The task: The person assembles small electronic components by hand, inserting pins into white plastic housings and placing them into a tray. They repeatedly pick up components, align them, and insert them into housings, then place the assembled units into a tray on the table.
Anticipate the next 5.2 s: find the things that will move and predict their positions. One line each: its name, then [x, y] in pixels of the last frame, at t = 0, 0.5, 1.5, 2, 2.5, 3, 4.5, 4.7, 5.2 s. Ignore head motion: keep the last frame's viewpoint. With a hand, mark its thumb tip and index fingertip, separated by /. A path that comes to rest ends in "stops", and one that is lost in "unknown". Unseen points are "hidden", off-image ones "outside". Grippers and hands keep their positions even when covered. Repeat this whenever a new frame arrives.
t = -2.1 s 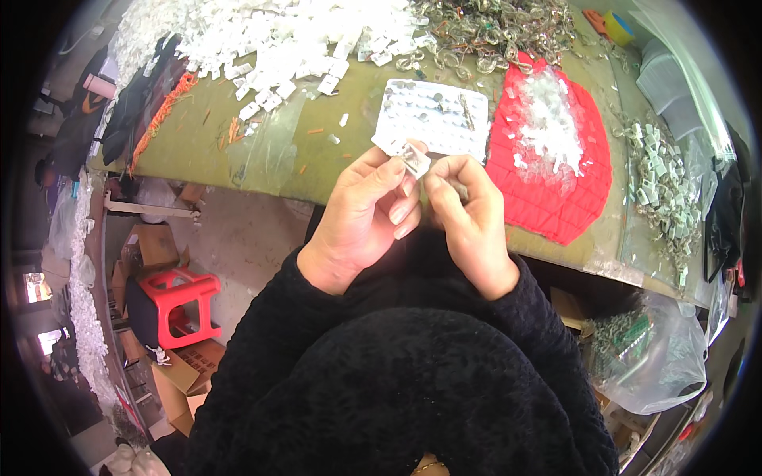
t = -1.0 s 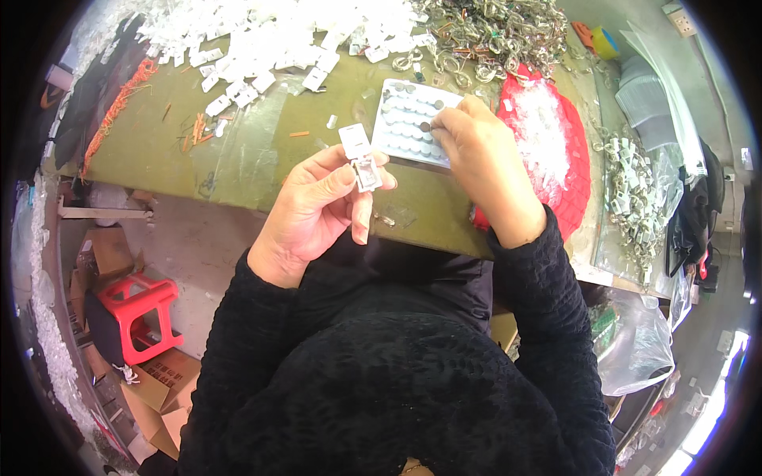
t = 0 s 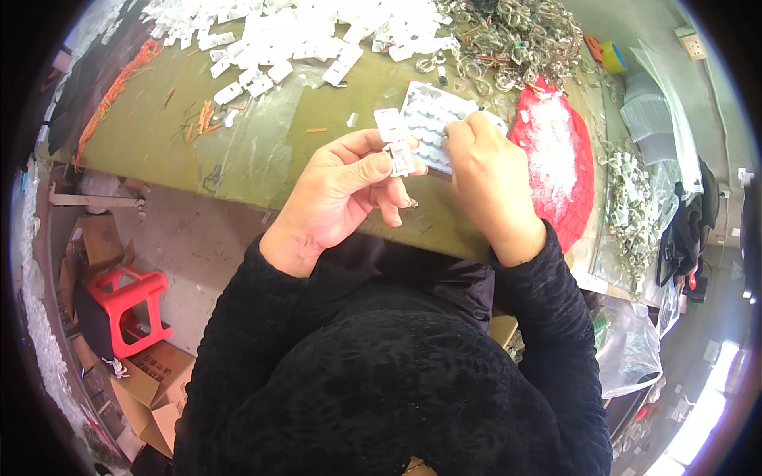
white plastic hinged housing: [395, 143] [392, 143] [396, 156] [392, 161] [393, 156] [395, 155] [397, 166] [390, 176] [382, 144]
coiled LED wire with circuit board: [410, 202] hidden hidden [403, 224] [406, 216] [408, 213] hidden hidden [398, 190]
silver button battery: [423, 143] [393, 153] [399, 168] [396, 167] [393, 167] [401, 168] hidden hidden hidden
left hand: [384, 151]/[407, 136] [384, 154]/[400, 151] [389, 168]/[403, 161] [382, 176]/[406, 166] [379, 163]/[404, 155] [383, 161]/[404, 158] [386, 180]/[403, 161] [380, 189]/[400, 166] [368, 152]/[393, 144]
right hand: [459, 149]/[459, 144] [416, 190]/[407, 154] [410, 178]/[414, 164] [397, 181]/[421, 167] [404, 173]/[412, 159] [416, 174]/[420, 159] [404, 176]/[417, 166] [406, 186]/[416, 179] [420, 110]/[422, 106]

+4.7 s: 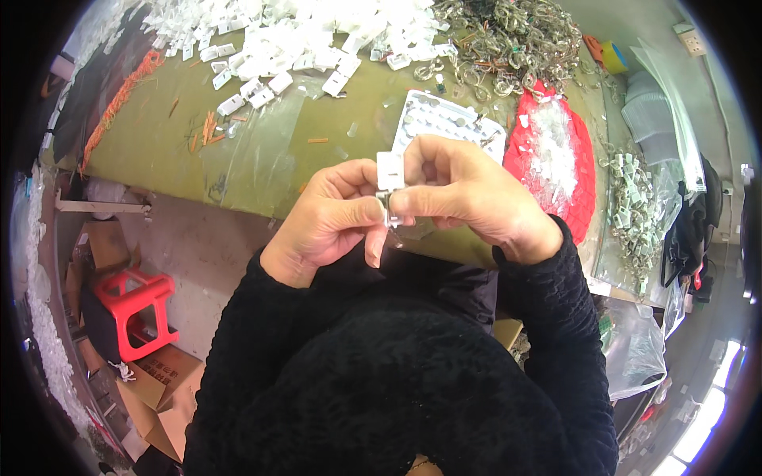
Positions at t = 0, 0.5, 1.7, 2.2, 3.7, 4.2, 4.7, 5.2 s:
white plastic hinged housing: [389, 186] [381, 154] [410, 249] [430, 282] [458, 271] [459, 276] [469, 277] [466, 282]
coiled LED wire with circuit board: hidden [398, 198] hidden hidden [459, 303] [460, 307] [468, 312] [463, 314]
left hand: [380, 199]/[400, 174] [367, 163]/[392, 153] [402, 263]/[410, 254] [423, 264]/[430, 264] [452, 262]/[466, 256] [455, 267]/[469, 261] [456, 259]/[474, 268] [458, 267]/[468, 274]
right hand: [404, 196]/[415, 188] [419, 118]/[421, 113] [413, 266]/[403, 222] [449, 300]/[455, 284] [536, 209]/[537, 210] [549, 218]/[550, 218] [486, 276]/[489, 269] [480, 291]/[489, 279]

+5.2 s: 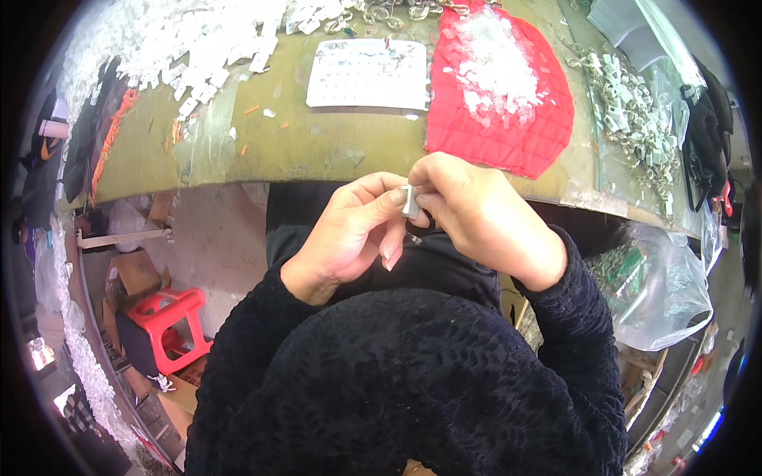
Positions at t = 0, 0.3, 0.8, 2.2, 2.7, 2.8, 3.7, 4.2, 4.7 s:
white plastic hinged housing: [410, 201] [412, 206] [449, 136] hidden hidden hidden hidden hidden hidden
white plastic hinged housing: hidden hidden hidden hidden hidden hidden hidden [222, 115] [291, 150]
coiled LED wire with circuit board: hidden hidden hidden [445, 87] [432, 120] [419, 141] [369, 175] [320, 138] [313, 158]
left hand: [396, 186]/[413, 194] [404, 191]/[418, 200] [435, 128]/[441, 131] [419, 106]/[424, 97] [399, 148]/[407, 119] [395, 142]/[407, 119] [252, 115]/[260, 102] [201, 128]/[201, 132] [299, 177]/[312, 143]
right hand: [429, 209]/[432, 191] [432, 219]/[434, 208] [468, 171]/[482, 143] [463, 98]/[452, 86] [430, 136]/[443, 141] [413, 163]/[434, 156] [385, 183]/[376, 168] [334, 148]/[325, 136] [327, 156]/[322, 156]

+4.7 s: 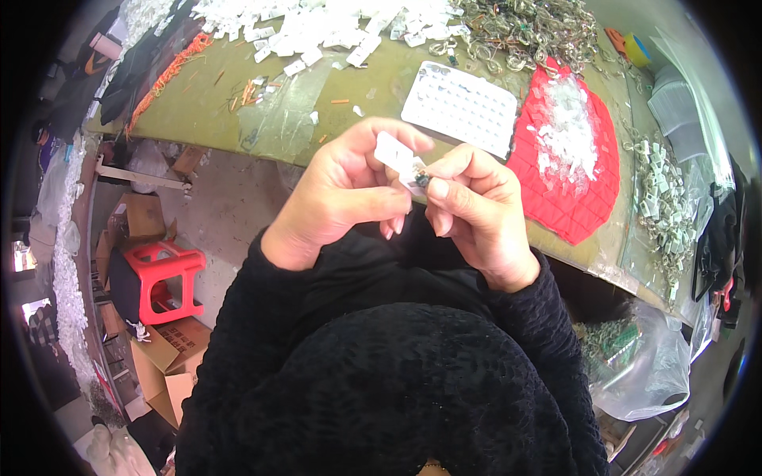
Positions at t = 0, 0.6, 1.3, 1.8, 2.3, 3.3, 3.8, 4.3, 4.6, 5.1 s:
white plastic hinged housing: [400, 162] [391, 152] [396, 157] [367, 119] [381, 105] [382, 100] [384, 101] [384, 100] [396, 125] [386, 109]
coiled LED wire with circuit board: [421, 178] hidden hidden [412, 169] [400, 157] [410, 144] [403, 145] [403, 146] [398, 168] [399, 160]
silver button battery: hidden hidden hidden hidden hidden hidden [408, 102] [385, 108] hidden hidden
left hand: [404, 192]/[418, 162] [401, 169]/[409, 145] [403, 172]/[417, 156] [356, 121]/[391, 114] [364, 109]/[400, 100] [373, 104]/[401, 100] [370, 106]/[390, 105] [374, 109]/[390, 108] [384, 136]/[400, 134] [373, 113]/[398, 115]
right hand: [436, 181]/[430, 179] [428, 183]/[436, 171] [428, 183]/[435, 177] [477, 84]/[478, 73] [454, 94]/[454, 85] [443, 98]/[450, 92] [422, 115]/[422, 95] [398, 116]/[401, 100] [393, 140]/[421, 134] [434, 109]/[437, 95]

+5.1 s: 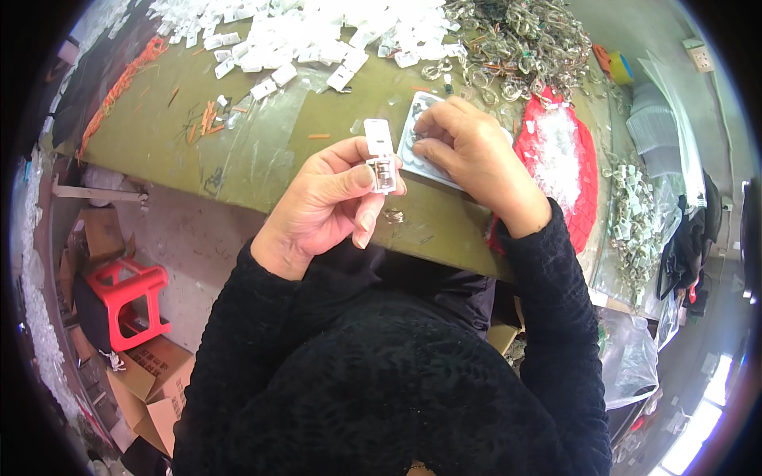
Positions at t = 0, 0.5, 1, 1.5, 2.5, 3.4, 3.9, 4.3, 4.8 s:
white plastic hinged housing: [380, 156] [388, 155] [383, 172] [413, 277] [430, 263] [433, 260] [439, 263] [451, 272] [463, 285]
coiled LED wire with circuit board: [394, 217] [396, 212] [398, 225] [407, 314] [432, 292] [438, 292] [439, 296] [457, 296] [460, 311]
left hand: [367, 165]/[390, 159] [373, 162]/[394, 157] [374, 191]/[391, 182] [408, 279]/[412, 272] [431, 272]/[440, 242] [437, 263]/[440, 248] [430, 265]/[446, 247] [446, 267]/[457, 260] [452, 272]/[464, 273]
right hand: [425, 144]/[429, 129] [425, 160]/[429, 150] [393, 200]/[403, 182] [430, 271]/[426, 256] [438, 297]/[453, 264] [441, 290]/[449, 258] [539, 244]/[538, 236] [529, 226]/[534, 220] [485, 292]/[486, 281]

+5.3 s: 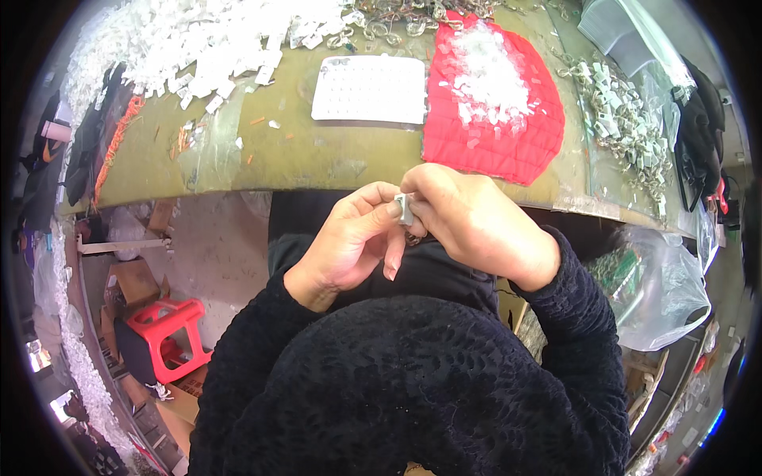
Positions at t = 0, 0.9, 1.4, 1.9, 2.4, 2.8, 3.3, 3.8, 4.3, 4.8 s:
white plastic hinged housing: hidden [268, 62] [287, 101] [236, 135] [293, 115] [308, 153] [284, 158] [314, 160] [355, 193] [361, 193]
coiled LED wire with circuit board: hidden hidden [339, 40] [339, 40] [311, 91] [345, 134] [387, 142] [363, 171] [377, 179] [390, 186]
left hand: [393, 198]/[408, 205] [273, 73]/[264, 66] [279, 112]/[276, 100] [245, 128]/[264, 121] [317, 107]/[312, 80] [341, 149]/[351, 153] [323, 146]/[332, 132] [349, 179]/[353, 165] [349, 193]/[353, 182] [366, 179]/[364, 177]
right hand: [424, 220]/[427, 203] [608, 81]/[627, 56] [318, 119]/[299, 87] [344, 55]/[351, 33] [324, 89]/[320, 76] [335, 154]/[322, 125] [367, 136]/[373, 130] [372, 188]/[387, 177] [383, 199]/[392, 196] [387, 197]/[392, 174]

